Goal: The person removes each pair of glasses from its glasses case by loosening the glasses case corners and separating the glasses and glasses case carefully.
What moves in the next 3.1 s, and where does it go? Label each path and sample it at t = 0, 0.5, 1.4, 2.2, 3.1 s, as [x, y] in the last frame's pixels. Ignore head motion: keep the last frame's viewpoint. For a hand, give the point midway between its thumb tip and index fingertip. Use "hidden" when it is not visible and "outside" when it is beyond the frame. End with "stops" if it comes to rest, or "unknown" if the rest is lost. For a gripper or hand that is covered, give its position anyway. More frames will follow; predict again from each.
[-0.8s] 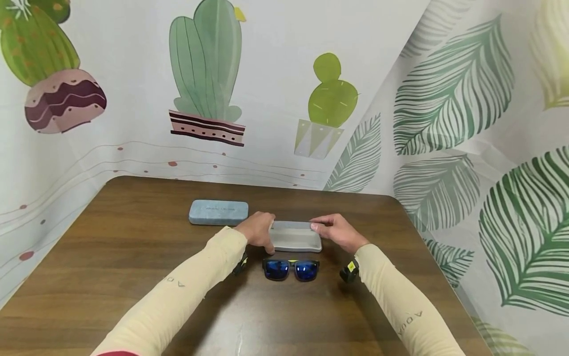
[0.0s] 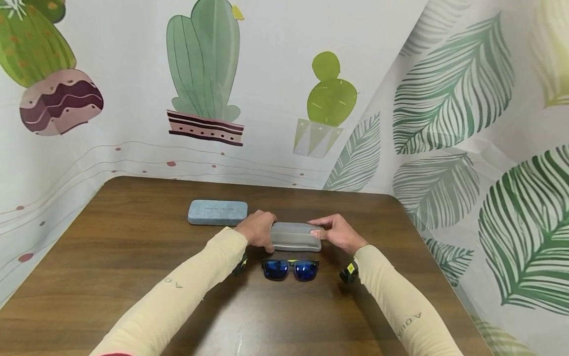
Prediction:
gray glasses case: [295, 237] [296, 235] [296, 223] [296, 214] [296, 213]
blue-framed glasses: hidden hidden [231, 269] [231, 269] [215, 268]
left hand: [275, 237] [278, 237] [278, 223] [279, 213] [220, 267]
right hand: [311, 229] [311, 235] [311, 225] [311, 217] [315, 215]

